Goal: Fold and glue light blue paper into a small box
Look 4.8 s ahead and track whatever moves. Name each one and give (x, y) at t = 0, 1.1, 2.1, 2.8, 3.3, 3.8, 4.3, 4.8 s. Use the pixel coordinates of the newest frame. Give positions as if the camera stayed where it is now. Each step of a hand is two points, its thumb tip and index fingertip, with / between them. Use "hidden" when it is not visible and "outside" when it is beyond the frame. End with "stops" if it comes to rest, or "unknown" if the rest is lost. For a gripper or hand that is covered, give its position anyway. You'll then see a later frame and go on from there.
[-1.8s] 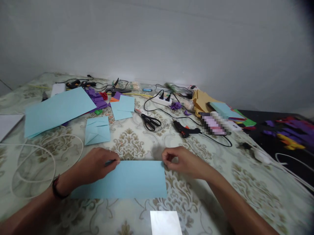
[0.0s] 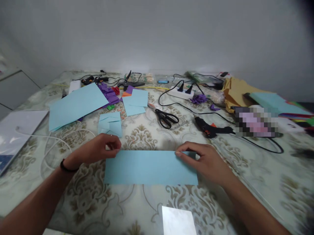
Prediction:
light blue paper sheet: (151, 167) (154, 172) (151, 180) (155, 200) (146, 174) (135, 151) (151, 173) (155, 176)
left hand: (117, 151)/(116, 153) (121, 149)/(121, 150) (133, 159)/(129, 165) (141, 170)/(135, 179) (126, 152)/(127, 159) (124, 140)/(124, 145) (139, 165)/(142, 157) (139, 166)/(141, 162)
right hand: (177, 152)/(177, 157) (179, 152)/(178, 157) (165, 164)/(161, 168) (163, 178)/(160, 181) (184, 168)/(183, 169) (183, 147)/(176, 144) (170, 157)/(176, 169) (169, 159)/(179, 173)

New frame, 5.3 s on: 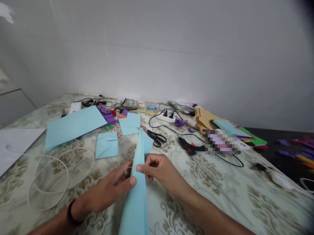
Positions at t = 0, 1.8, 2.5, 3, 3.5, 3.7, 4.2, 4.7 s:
light blue paper sheet: (137, 186) (142, 176) (143, 175) (147, 177) (148, 158) (149, 156) (150, 174) (148, 151)
left hand: (138, 178)/(142, 172) (126, 167)/(127, 167) (126, 168)/(127, 165) (126, 167)/(128, 162) unknown
right hand: (133, 167)/(147, 172) (162, 192)/(156, 177) (162, 188)/(155, 180) (170, 180)/(163, 179) (169, 162)/(163, 174) (169, 162)/(162, 174) (167, 183)/(159, 174) (168, 166)/(165, 179)

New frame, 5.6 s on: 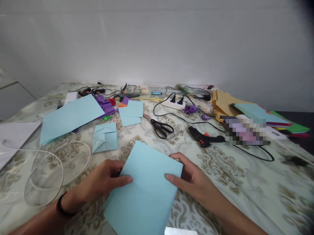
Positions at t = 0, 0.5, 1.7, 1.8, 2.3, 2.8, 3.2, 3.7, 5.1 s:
light blue paper sheet: (145, 188) (147, 182) (156, 196) (156, 196) (160, 196) (158, 198) (158, 198) (157, 199) (159, 213)
right hand: (165, 171)/(166, 163) (163, 175)/(163, 185) (163, 172)/(159, 177) (164, 171)/(162, 180) (165, 168)/(164, 175) (165, 170)/(161, 175) (164, 170)/(159, 173) (164, 170)/(159, 172) (171, 163)/(178, 177)

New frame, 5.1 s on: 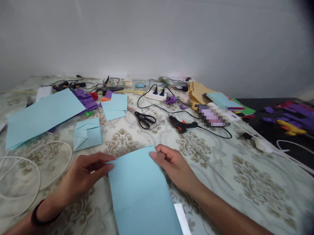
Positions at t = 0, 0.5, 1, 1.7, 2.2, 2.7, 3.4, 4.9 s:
light blue paper sheet: (141, 195) (138, 190) (136, 191) (135, 179) (133, 165) (133, 164) (130, 154) (125, 145)
left hand: (114, 164)/(115, 159) (112, 161)/(113, 158) (113, 161)/(115, 158) (109, 152)/(109, 141) (115, 166)/(110, 175) (116, 167)/(112, 174) (115, 168)/(118, 167) (111, 158)/(109, 160)
right hand: (150, 150)/(157, 162) (149, 150)/(159, 163) (148, 149)/(156, 162) (143, 158)/(149, 169) (145, 155)/(147, 164) (143, 155)/(156, 166) (145, 155)/(152, 165) (142, 158)/(149, 167)

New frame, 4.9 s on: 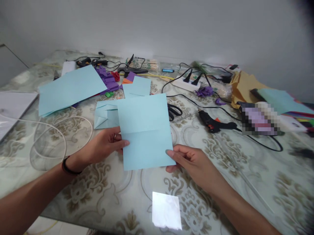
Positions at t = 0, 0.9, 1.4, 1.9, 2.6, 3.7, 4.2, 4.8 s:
light blue paper sheet: (146, 132) (147, 134) (153, 147) (153, 154) (153, 159) (154, 173) (151, 162) (150, 152)
left hand: (131, 143)/(127, 144) (131, 142)/(128, 144) (133, 148)/(130, 154) (132, 148)/(122, 160) (135, 153)/(122, 164) (137, 160)/(126, 173) (136, 152)/(126, 164) (134, 144)/(122, 155)
right hand: (166, 150)/(169, 160) (163, 153)/(174, 164) (164, 153)/(168, 160) (167, 151)/(176, 163) (170, 148)/(173, 162) (185, 138)/(192, 157) (178, 142)/(179, 154) (172, 148)/(178, 163)

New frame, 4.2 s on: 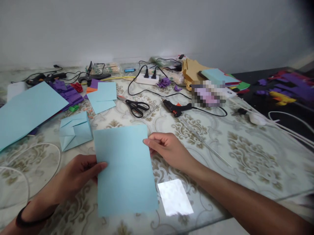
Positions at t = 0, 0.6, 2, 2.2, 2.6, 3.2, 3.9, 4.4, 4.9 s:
light blue paper sheet: (125, 168) (122, 158) (109, 141) (108, 143) (131, 145) (125, 180) (133, 187) (131, 193) (131, 194)
left hand: (109, 164)/(104, 179) (105, 156)/(98, 172) (94, 145)/(89, 155) (94, 144)/(94, 145) (85, 146)/(87, 167) (104, 159)/(99, 172) (109, 163)/(113, 153) (111, 166)/(114, 156) (111, 165)/(115, 156)
right hand: (141, 141)/(148, 151) (139, 148)/(150, 159) (138, 155)/(139, 154) (146, 150)/(135, 131) (155, 141)/(150, 148) (137, 150)/(154, 159) (136, 151)/(149, 158) (138, 147)/(149, 158) (139, 147)/(139, 154)

